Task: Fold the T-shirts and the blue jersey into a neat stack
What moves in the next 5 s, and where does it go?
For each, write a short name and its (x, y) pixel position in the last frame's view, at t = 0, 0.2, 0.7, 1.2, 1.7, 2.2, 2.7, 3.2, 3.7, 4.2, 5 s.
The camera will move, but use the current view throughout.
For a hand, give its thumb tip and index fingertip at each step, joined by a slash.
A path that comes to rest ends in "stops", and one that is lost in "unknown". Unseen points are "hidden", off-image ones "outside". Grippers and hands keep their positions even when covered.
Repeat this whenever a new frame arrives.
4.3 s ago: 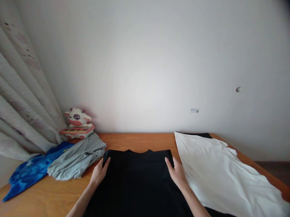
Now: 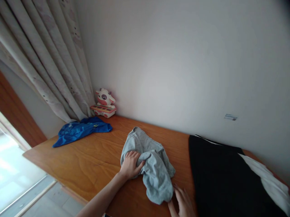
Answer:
gray T-shirt: (149, 163) (149, 162) (152, 164) (155, 167) (155, 170) (154, 162) (163, 144) (167, 151) (195, 160) (173, 162) (156, 158)
left hand: (144, 160)/(142, 159) (142, 160)/(142, 160) (166, 190)/(170, 186) (155, 157)/(155, 156) (150, 165)/(145, 163) (150, 134)/(145, 139) (142, 124)/(140, 128) (158, 157)/(162, 159) (155, 169)/(151, 145) (144, 146)/(145, 145) (145, 154)/(144, 150)
right hand: (170, 199)/(171, 187) (172, 197)/(169, 187) (165, 202)/(174, 184) (169, 201)/(175, 191) (175, 202)/(174, 192) (184, 174)/(181, 175) (186, 151)/(187, 145) (174, 166)/(178, 150) (226, 158)/(209, 150) unknown

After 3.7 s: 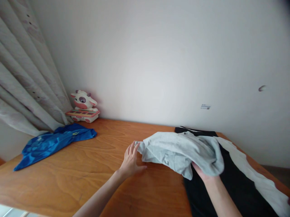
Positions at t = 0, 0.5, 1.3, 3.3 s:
gray T-shirt: (179, 151) (161, 157) (145, 157) (141, 160)
left hand: (145, 168)/(140, 144) (132, 147)/(133, 146) (134, 155)/(133, 150) (112, 145)/(125, 141)

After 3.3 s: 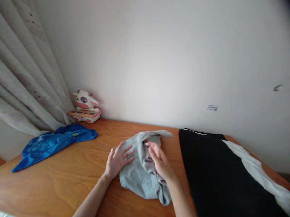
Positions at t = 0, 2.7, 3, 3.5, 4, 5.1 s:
gray T-shirt: (144, 165) (151, 159) (149, 159) (139, 168) (148, 149) (141, 180)
left hand: (113, 147)/(127, 143) (143, 158)/(144, 154) (138, 156)/(139, 158) (115, 160)/(111, 151) (108, 140)/(113, 133) (80, 169)/(79, 168)
right hand: (147, 153)/(147, 150) (169, 172)/(172, 167) (188, 185)/(197, 177) (180, 179)/(184, 172) (189, 146)/(186, 141) (201, 189)/(201, 194)

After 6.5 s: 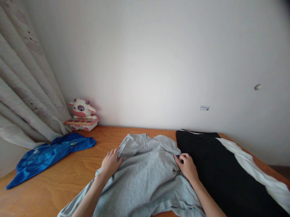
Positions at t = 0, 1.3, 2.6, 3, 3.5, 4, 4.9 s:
left hand: (122, 157)/(120, 149) (134, 159)/(135, 151) (95, 148)/(91, 145) (133, 160)/(136, 155) (132, 160)/(136, 155) (133, 160)/(136, 155) (128, 151)/(129, 148)
right hand: (175, 156)/(179, 164) (170, 156)/(172, 151) (172, 154)/(172, 151) (168, 154)/(170, 154) (172, 152)/(173, 157) (183, 153)/(188, 152) (183, 154)/(190, 147)

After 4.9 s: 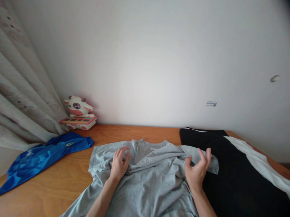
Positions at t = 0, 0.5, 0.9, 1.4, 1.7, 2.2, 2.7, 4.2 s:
gray T-shirt: (147, 180) (147, 180) (147, 182) (146, 185) (145, 184) (145, 184) (146, 187) (145, 200)
left hand: (128, 152)/(129, 149) (127, 153)/(123, 149) (128, 158)/(126, 159) (121, 154)/(123, 158) (130, 158)/(130, 156) (121, 152)/(122, 153) (139, 178)/(138, 165) outside
right hand: (190, 156)/(199, 148) (169, 158)/(168, 154) (166, 158)/(172, 159) (171, 162)/(173, 163) (167, 161)/(167, 153) (174, 160)/(171, 154) (174, 162)/(172, 159) (196, 216)/(198, 216)

